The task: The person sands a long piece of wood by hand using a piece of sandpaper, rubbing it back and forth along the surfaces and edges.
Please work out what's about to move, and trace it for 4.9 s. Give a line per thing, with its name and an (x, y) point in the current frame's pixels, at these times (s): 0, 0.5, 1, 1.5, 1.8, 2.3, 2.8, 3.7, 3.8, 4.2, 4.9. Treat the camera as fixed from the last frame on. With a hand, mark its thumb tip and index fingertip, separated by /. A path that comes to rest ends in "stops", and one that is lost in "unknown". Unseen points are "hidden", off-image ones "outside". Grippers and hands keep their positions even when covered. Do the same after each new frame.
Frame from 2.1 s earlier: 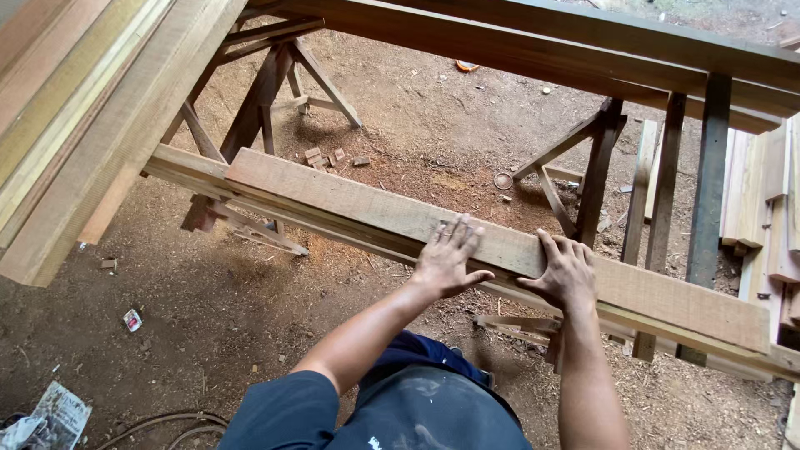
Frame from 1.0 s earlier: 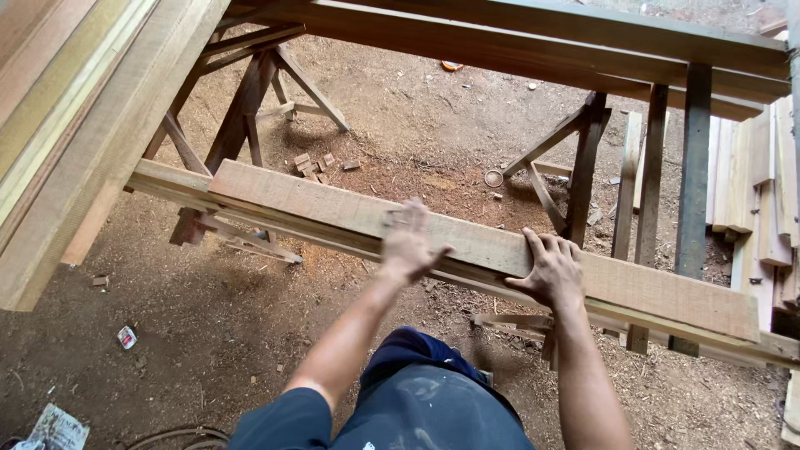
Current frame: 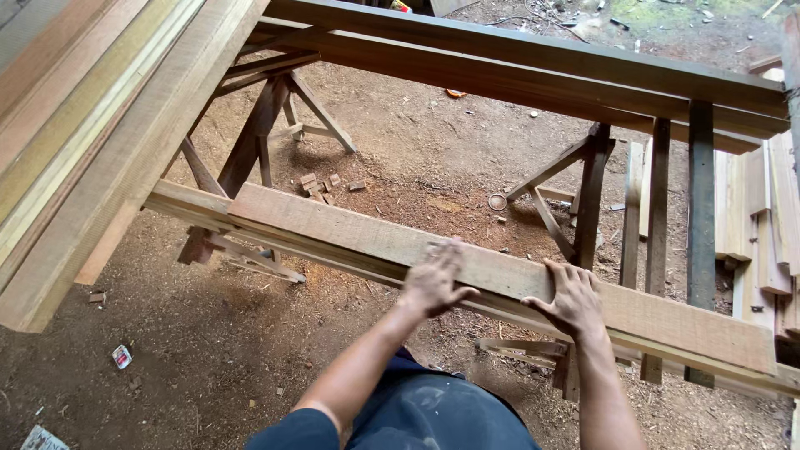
folded piece of sandpaper: (438, 255) (382, 236) (351, 223) (402, 230) (321, 215) (389, 234) (389, 229) (411, 231) (407, 227) (366, 230) (333, 230)
left hand: (476, 291)/(461, 245) (433, 264)/(409, 223) (388, 252)/(380, 214) (429, 263)/(422, 221) (371, 229)/(348, 197) (427, 270)/(414, 227) (426, 260)/(410, 221) (448, 265)/(434, 222) (447, 264)/(434, 224) (402, 256)/(385, 218) (372, 254)/(360, 221)
right hand: (522, 302)/(550, 262) (429, 277)/(452, 224) (430, 283)/(460, 226) (417, 267)/(448, 223) (412, 275)/(447, 227) (420, 268)/(451, 231) (409, 276)/(446, 227) (441, 269)/(480, 235) (448, 258)/(475, 233) (425, 271)/(456, 232) (434, 289)/(469, 243)

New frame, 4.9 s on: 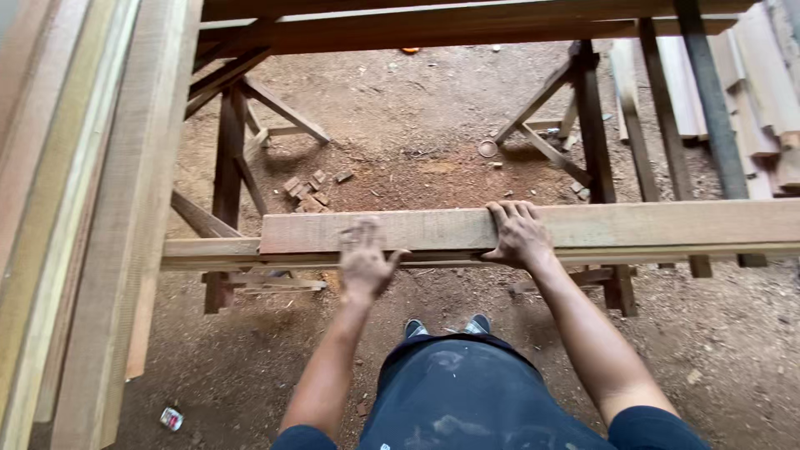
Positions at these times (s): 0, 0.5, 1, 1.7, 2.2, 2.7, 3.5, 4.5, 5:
folded piece of sandpaper: (355, 238) (391, 225) (419, 232) (405, 238) (346, 232) (258, 230) (265, 240) (351, 234) (328, 232)
left hand: (406, 248)/(377, 219) (433, 252)/(406, 214) (463, 256)/(432, 218) (460, 264)/(428, 223) (395, 244)/(361, 217) (331, 222)/(293, 203) (317, 232)/(288, 211) (372, 237)/(373, 221) (366, 236)/(351, 222)
right hand: (475, 261)/(494, 204) (481, 262)/(497, 201) (486, 259)/(499, 199) (485, 263)/(493, 200) (485, 258)/(490, 198) (485, 248)/(493, 189) (476, 261)/(486, 199) (479, 274)/(486, 211) (477, 275)/(489, 212)

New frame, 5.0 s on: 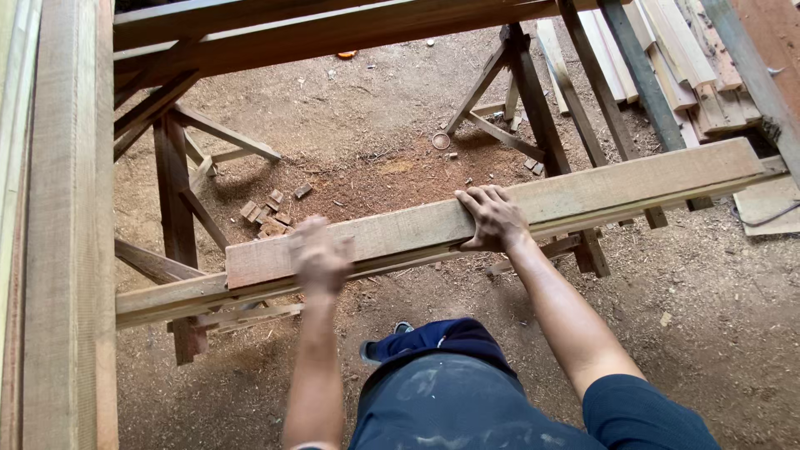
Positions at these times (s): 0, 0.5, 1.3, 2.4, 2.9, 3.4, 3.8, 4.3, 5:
folded piece of sandpaper: (305, 238) (287, 262) hidden (593, 169) hidden hidden hidden hidden (616, 172)
left hand: (345, 235)/(326, 224) (346, 256)/(314, 249) (478, 213)/(466, 220) (473, 242)/(439, 183) (481, 241)/(467, 184) (490, 239)/(472, 183) (520, 231)/(480, 186) (517, 229)/(487, 179) (520, 227)/(487, 179)
right hand: (461, 253)/(461, 189) (455, 262)/(458, 200) (445, 208)/(439, 188) (572, 172)/(581, 154) (525, 210)/(542, 167) (519, 224)/(530, 173) (558, 192)/(584, 160) (609, 176)/(626, 162) (601, 181)/(609, 175)

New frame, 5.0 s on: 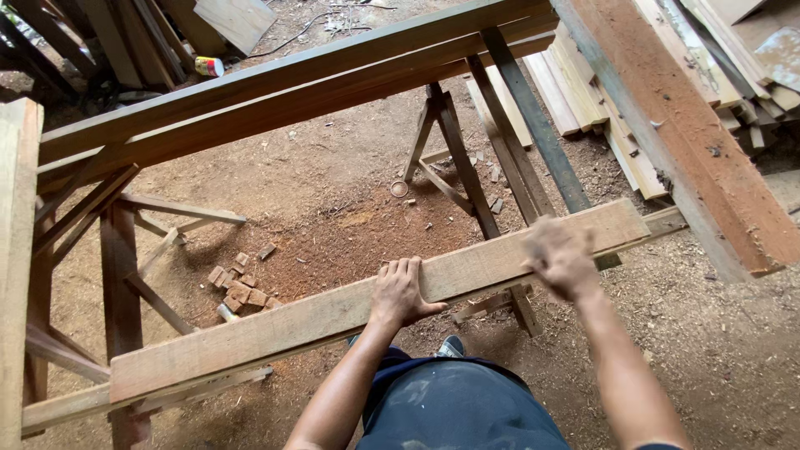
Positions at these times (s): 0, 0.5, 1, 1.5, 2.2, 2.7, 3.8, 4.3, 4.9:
folded piece of sandpaper: (548, 238) (570, 229) (535, 250) (573, 218) (635, 196) (643, 184) (611, 187) (518, 231) hidden
left hand: (446, 308)/(413, 259) (448, 305)/(415, 256) (517, 302)/(498, 236) (555, 264)/(526, 215) (579, 261)/(542, 211) (594, 248)/(560, 203) (574, 259)/(525, 205) (448, 307)/(405, 247) (446, 300)/(409, 251)
right hand: (529, 251)/(546, 237) (562, 223)/(569, 211) (519, 252)/(527, 227) (564, 234)/(564, 222) (605, 208)/(611, 181) (603, 205)/(614, 172) (579, 203)/(588, 174) (495, 241)/(501, 208) (492, 222)/(496, 194)

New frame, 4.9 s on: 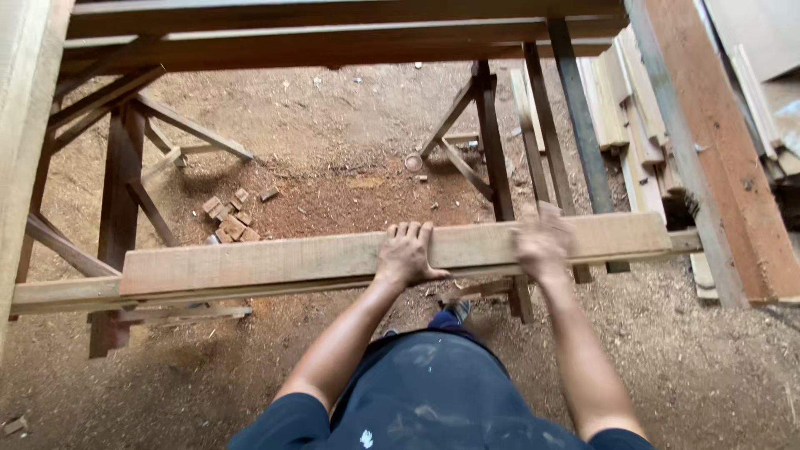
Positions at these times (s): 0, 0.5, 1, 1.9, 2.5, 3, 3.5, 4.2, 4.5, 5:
folded piece of sandpaper: hidden hidden (408, 240) (509, 235) hidden hidden (372, 244) (378, 246) (358, 244) (320, 240)
left hand: (450, 281)/(425, 226) (443, 286)/(424, 217) (398, 290)/(376, 235) (390, 279)/(370, 222) (394, 283)/(375, 229) (399, 279)/(385, 221) (395, 265)/(387, 235) (394, 254)/(387, 228) (346, 247)/(314, 226) (351, 235)/(327, 216)
right hand: (506, 222)/(518, 196) (471, 234)/(486, 214) (420, 259)/(434, 235) (428, 240)/(456, 202) (474, 231)/(475, 209) (374, 245)/(399, 208) (408, 239)/(411, 225) (420, 227)/(422, 210) (426, 231)/(432, 211) (425, 235)/(433, 208)

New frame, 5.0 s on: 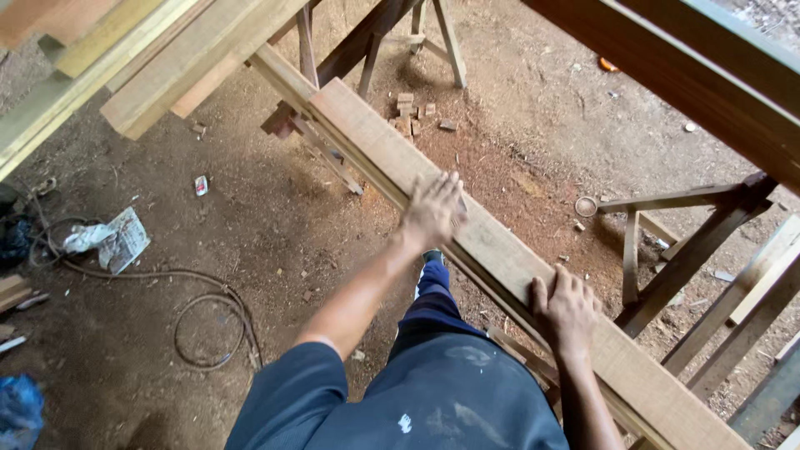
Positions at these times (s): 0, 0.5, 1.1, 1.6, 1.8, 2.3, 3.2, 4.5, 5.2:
folded piece of sandpaper: (452, 204) (446, 197) (439, 189) (436, 183) (489, 222) (526, 254) (532, 259) (534, 265) (525, 260)
left hand: (478, 222)/(472, 191) (462, 194)/(460, 181) (455, 204)/(450, 193) (433, 187)/(431, 178) (472, 211)/(478, 201) (520, 245)/(529, 228) (521, 236)/(521, 238) (530, 257)/(530, 238) (525, 229)/(518, 239)
right hand: (534, 279)/(561, 264) (532, 279)/(548, 252) (523, 276)/(549, 251) (525, 278)/(553, 254) (523, 270)/(549, 262) (514, 263)/(545, 241) (543, 256)/(558, 244) (542, 265)/(536, 259) (542, 272)/(563, 242)

